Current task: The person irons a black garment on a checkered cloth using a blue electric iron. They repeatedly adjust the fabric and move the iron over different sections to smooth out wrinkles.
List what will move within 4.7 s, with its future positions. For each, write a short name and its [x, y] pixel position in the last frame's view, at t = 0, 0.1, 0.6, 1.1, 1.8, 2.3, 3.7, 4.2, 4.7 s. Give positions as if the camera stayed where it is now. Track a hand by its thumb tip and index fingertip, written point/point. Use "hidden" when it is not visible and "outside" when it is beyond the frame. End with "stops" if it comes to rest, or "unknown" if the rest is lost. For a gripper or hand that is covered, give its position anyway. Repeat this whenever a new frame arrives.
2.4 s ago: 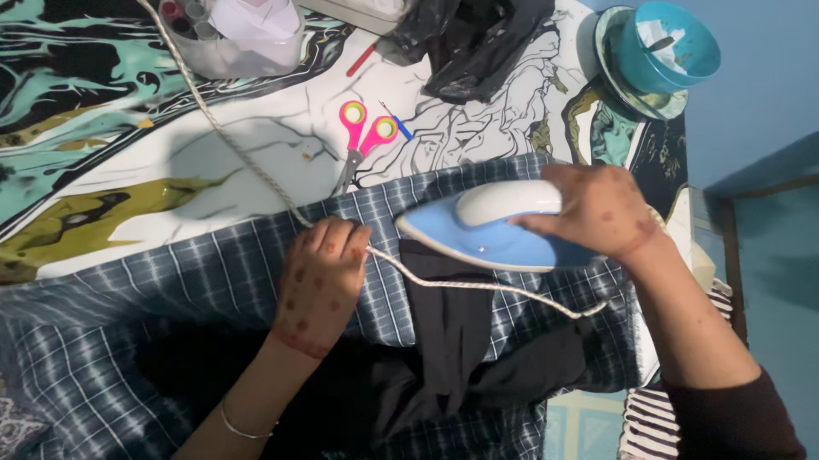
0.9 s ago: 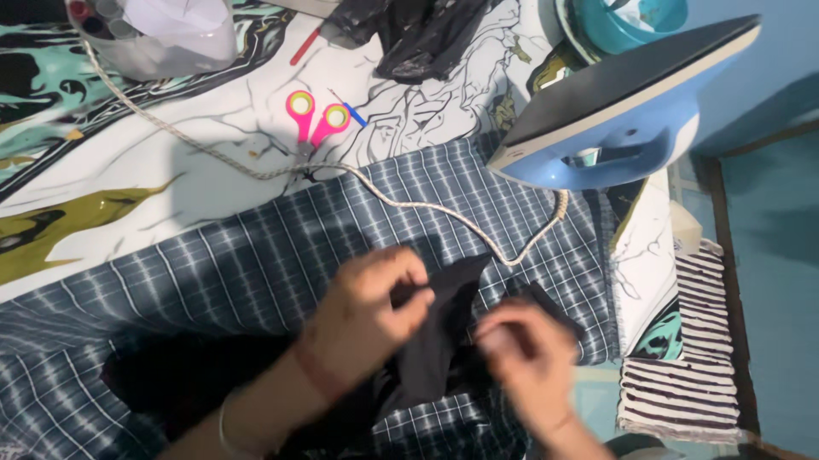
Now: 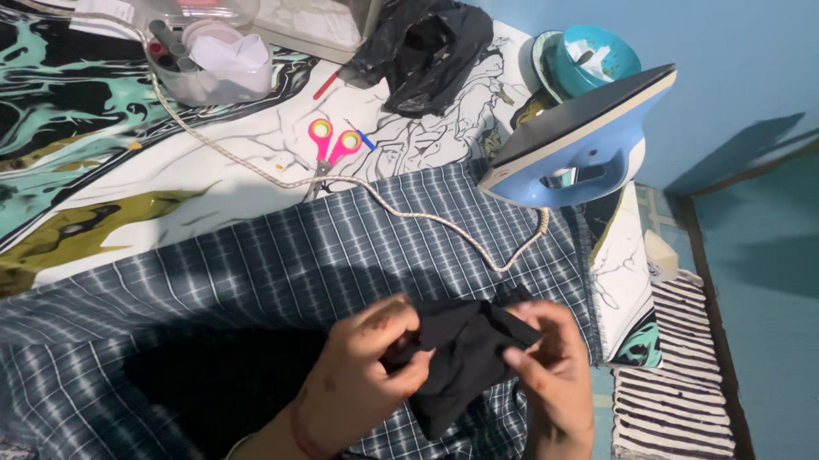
black garment: [448, 364] [447, 372] [448, 376] [450, 390] [455, 387] [459, 387] [466, 378] [459, 391] [470, 400]
left hand: [425, 359]/[406, 344] [440, 359]/[415, 335] [440, 365]/[443, 308] [446, 385]/[465, 341] [456, 385]/[434, 373] [462, 387]/[433, 374] [475, 366]/[468, 355] [467, 387]/[468, 379] [494, 391]/[480, 380]
right hand: [507, 353]/[520, 306] [509, 371]/[509, 330] [508, 399]/[496, 365] [513, 380]/[514, 367] [524, 369]/[529, 372] [521, 394]/[527, 372] [542, 359]/[528, 371] [537, 394]/[530, 386] [513, 390]/[505, 374]

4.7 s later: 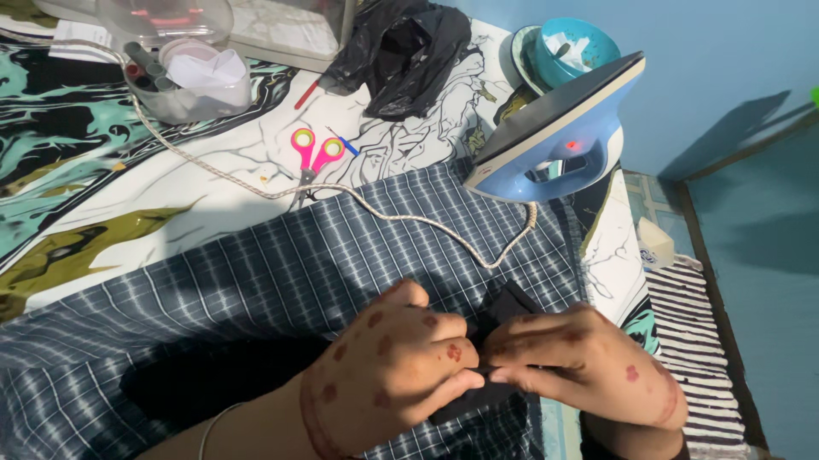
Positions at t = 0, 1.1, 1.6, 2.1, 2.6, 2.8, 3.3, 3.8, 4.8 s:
black garment: [461, 399] [443, 382] [446, 382] [456, 390] [454, 383] [445, 376] [423, 356] [394, 360] [401, 360]
left hand: [478, 388]/[464, 377] [463, 371]/[448, 361] [484, 362]/[457, 366] [492, 371]/[463, 377] [468, 368]/[448, 364] [457, 358]/[439, 351] [425, 304]/[405, 306] [385, 274]/[368, 272] [382, 269]/[373, 255]
right hand: [499, 386]/[491, 370] [558, 358]/[545, 353] [534, 365]/[530, 350] [529, 371]/[523, 355] [531, 368]/[529, 356] [533, 362]/[529, 351] [502, 330]/[503, 318] [442, 278]/[438, 271] [446, 274]/[455, 267]

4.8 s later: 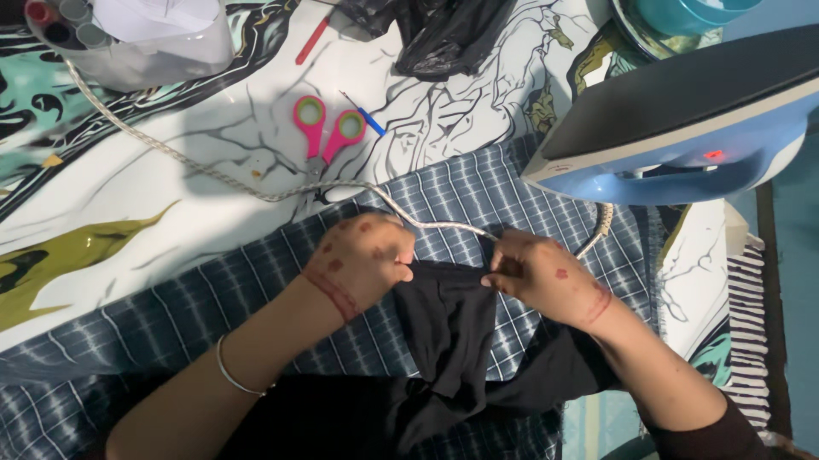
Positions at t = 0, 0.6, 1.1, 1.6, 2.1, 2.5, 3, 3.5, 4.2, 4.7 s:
blue electric iron: [685, 130] [685, 130] [685, 130] [685, 130] [639, 89] [561, 223] [543, 231] [522, 239] [519, 240] [506, 242]
black garment: [429, 390] [430, 389] [439, 393] [439, 397] [434, 397] [434, 405] [399, 405] stops
left hand: [411, 277]/[402, 260] [434, 286]/[456, 260] [424, 311]/[430, 294] [429, 335]/[463, 287] [437, 343]/[463, 285] [430, 346]/[461, 287] [385, 295]/[390, 259] [387, 281]/[387, 275] [379, 276]/[390, 253] [385, 290]/[379, 289]
right hand: [487, 280]/[499, 272] [492, 283]/[488, 261] [498, 285]/[489, 271] [675, 235]/[696, 221] [681, 132]/[684, 118] [584, 215]/[604, 176] [586, 228]/[589, 189] [571, 240]/[563, 203] [572, 241]/[565, 204] [556, 244]/[543, 210]

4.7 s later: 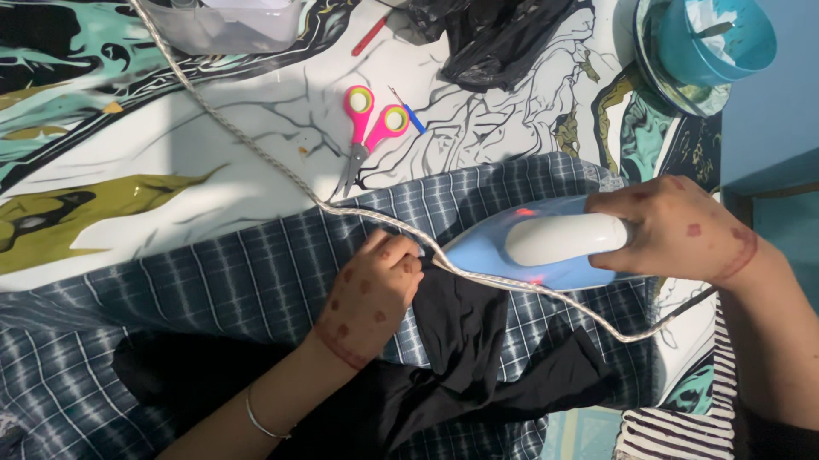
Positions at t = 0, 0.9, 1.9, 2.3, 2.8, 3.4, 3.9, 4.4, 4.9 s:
blue electric iron: [548, 247] [569, 244] [687, 176] [702, 185] stops
black garment: [420, 386] [413, 385] [425, 380] [448, 399] [444, 388] [465, 385] outside outside outside
left hand: [422, 275]/[418, 273] [421, 261]/[416, 261] [451, 278]/[452, 274] [500, 341]/[513, 329] [478, 314]/[481, 283] [528, 345]/[533, 328] outside/[602, 396] outside/[586, 415] outside
right hand: [591, 257]/[584, 223] [609, 249]/[614, 228] [696, 230]/[730, 203] [523, 380]/[508, 328] [540, 314]/[519, 282] [557, 353]/[547, 327] [607, 417]/[604, 395] [613, 438]/[602, 414] outside

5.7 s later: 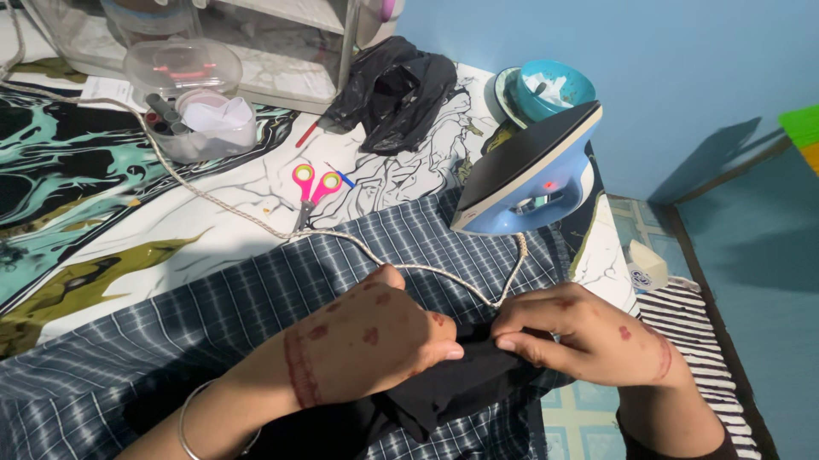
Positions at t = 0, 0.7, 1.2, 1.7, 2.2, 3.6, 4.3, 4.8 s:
black garment: [435, 390] [439, 402] [438, 399] [440, 400] [429, 383] [398, 373] [394, 363] [396, 361]
left hand: [453, 359]/[423, 361] [474, 386]/[466, 369] [470, 362]/[443, 367] [467, 376]/[453, 367] [438, 353]/[436, 350] [380, 298]/[359, 294] [361, 282]/[365, 276] [359, 274]/[369, 259]
right hand: [504, 349]/[500, 345] [508, 345]/[518, 356] [500, 361]/[501, 355] [510, 370]/[504, 362] [505, 348]/[506, 337] [447, 298]/[442, 287] [429, 293]/[432, 285] [434, 289]/[437, 282]

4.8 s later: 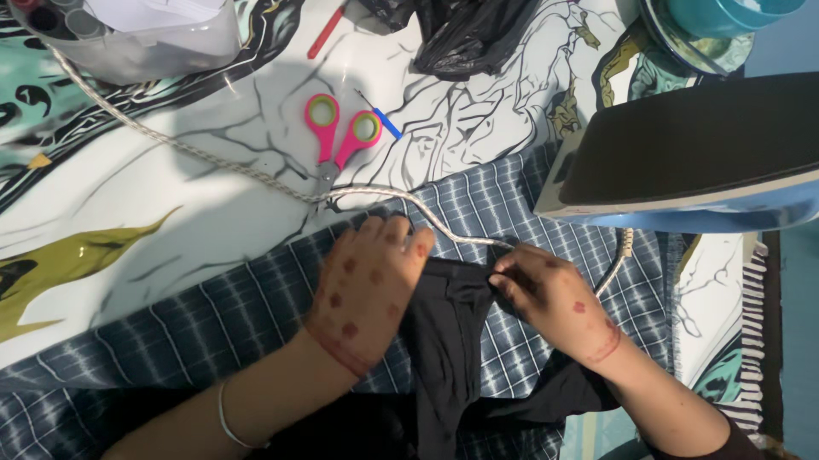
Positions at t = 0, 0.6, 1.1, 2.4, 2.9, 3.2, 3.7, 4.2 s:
black garment: [442, 390] [442, 390] [441, 387] [442, 394] [450, 416] [465, 431] [506, 450] outside
left hand: [404, 266]/[420, 245] [444, 313]/[461, 280] [433, 321]/[452, 292] [479, 311]/[461, 277] [483, 362]/[488, 344] [497, 403]/[494, 360] [516, 415]/[552, 368] [517, 408]/[543, 392]
right hand: [495, 284]/[500, 273] [493, 283]/[501, 263] [498, 285]/[497, 260] [492, 301]/[479, 278] [531, 359]/[527, 338] [540, 376]/[540, 348] [550, 371]/[557, 336] [534, 369]/[581, 353]

